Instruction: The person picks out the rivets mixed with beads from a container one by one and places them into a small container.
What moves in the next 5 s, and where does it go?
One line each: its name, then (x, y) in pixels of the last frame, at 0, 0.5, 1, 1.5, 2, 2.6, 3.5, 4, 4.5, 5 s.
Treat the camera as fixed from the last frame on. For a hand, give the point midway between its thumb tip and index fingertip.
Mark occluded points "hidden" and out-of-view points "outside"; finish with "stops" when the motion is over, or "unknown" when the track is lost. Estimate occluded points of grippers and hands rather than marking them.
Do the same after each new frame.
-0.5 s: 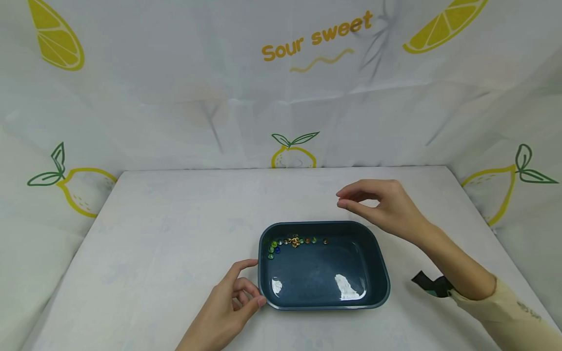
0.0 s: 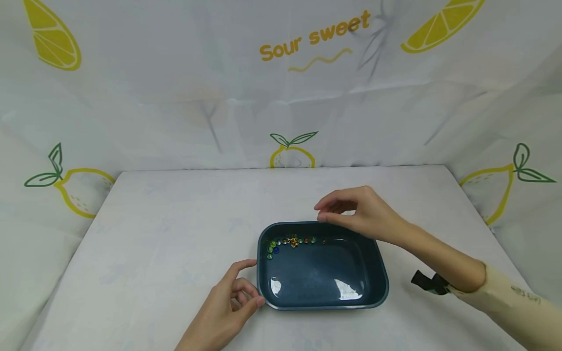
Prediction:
right hand: (327, 217) (315, 230) (306, 241) (301, 245) (300, 249) (303, 252) (304, 256) (306, 257) stops

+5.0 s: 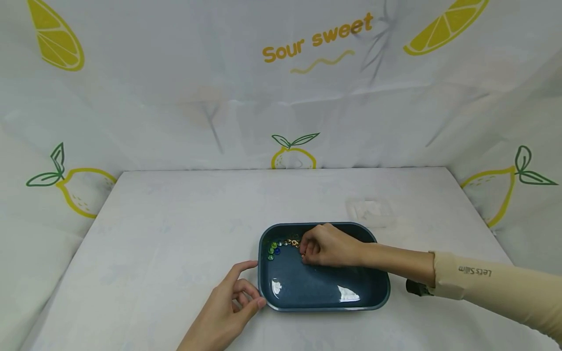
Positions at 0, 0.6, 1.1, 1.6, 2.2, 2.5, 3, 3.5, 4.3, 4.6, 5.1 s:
small gold rivet: (302, 256) (301, 259) (301, 259) (302, 255) (304, 248) (305, 243) (311, 237) (318, 228) (340, 207) (351, 202) (365, 194)
right hand: (310, 259) (310, 260) (310, 262) (310, 257) (312, 251) (314, 247) (320, 242) (327, 233) (350, 214) (361, 207) (376, 198)

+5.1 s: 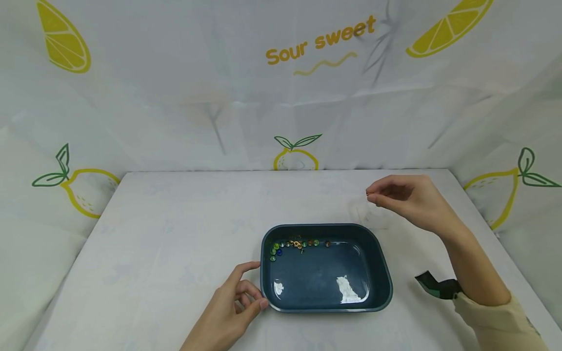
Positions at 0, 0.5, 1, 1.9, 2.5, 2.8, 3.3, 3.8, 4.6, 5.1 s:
small gold rivet: (367, 195) (376, 192) (379, 195) (373, 201) (373, 201) (373, 202) (370, 213) stops
right hand: (378, 199) (387, 196) (390, 198) (384, 205) (382, 206) (382, 206) (383, 206) (383, 204) (379, 198) (368, 200)

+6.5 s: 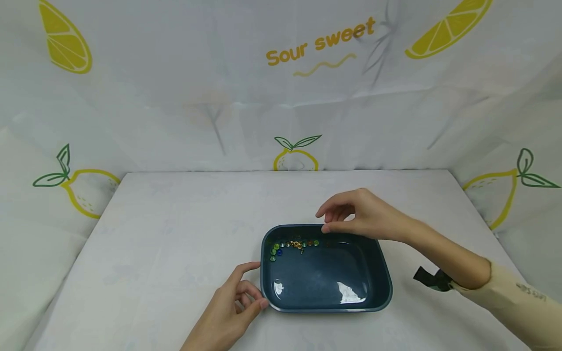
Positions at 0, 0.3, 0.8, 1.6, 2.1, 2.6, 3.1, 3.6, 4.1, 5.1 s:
right hand: (328, 227) (322, 233) (312, 244) (308, 257) (308, 258) (309, 258) (311, 260) (312, 262) (313, 263) (309, 259)

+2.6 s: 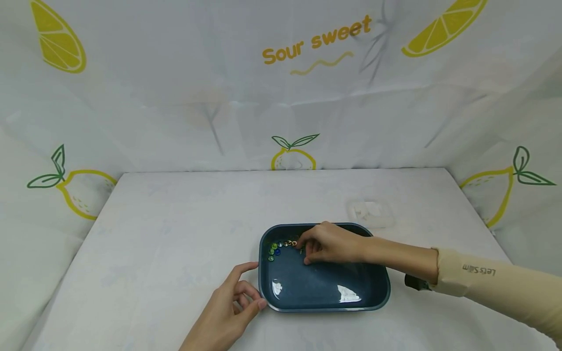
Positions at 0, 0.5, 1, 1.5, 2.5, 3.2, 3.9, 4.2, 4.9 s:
small gold rivet: (299, 252) (300, 252) (303, 257) (304, 259) (299, 255) (298, 247) (305, 232) (310, 227) (322, 216)
right hand: (307, 258) (309, 260) (310, 261) (311, 262) (307, 258) (306, 249) (314, 237) (319, 232) (331, 222)

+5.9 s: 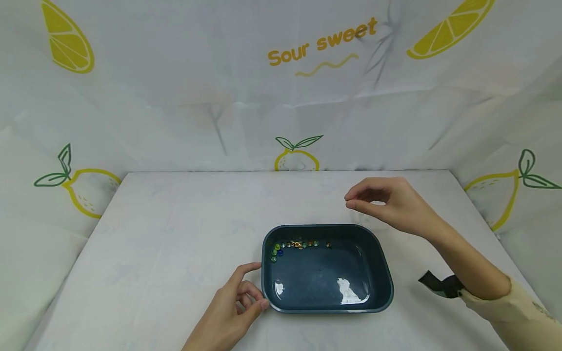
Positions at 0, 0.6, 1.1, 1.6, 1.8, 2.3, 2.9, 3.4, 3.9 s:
small gold rivet: (346, 202) (363, 193) (373, 190) (376, 191) (375, 192) (375, 194) (374, 199) stops
right hand: (356, 207) (374, 197) (384, 193) (387, 193) (385, 195) (385, 198) (384, 202) stops

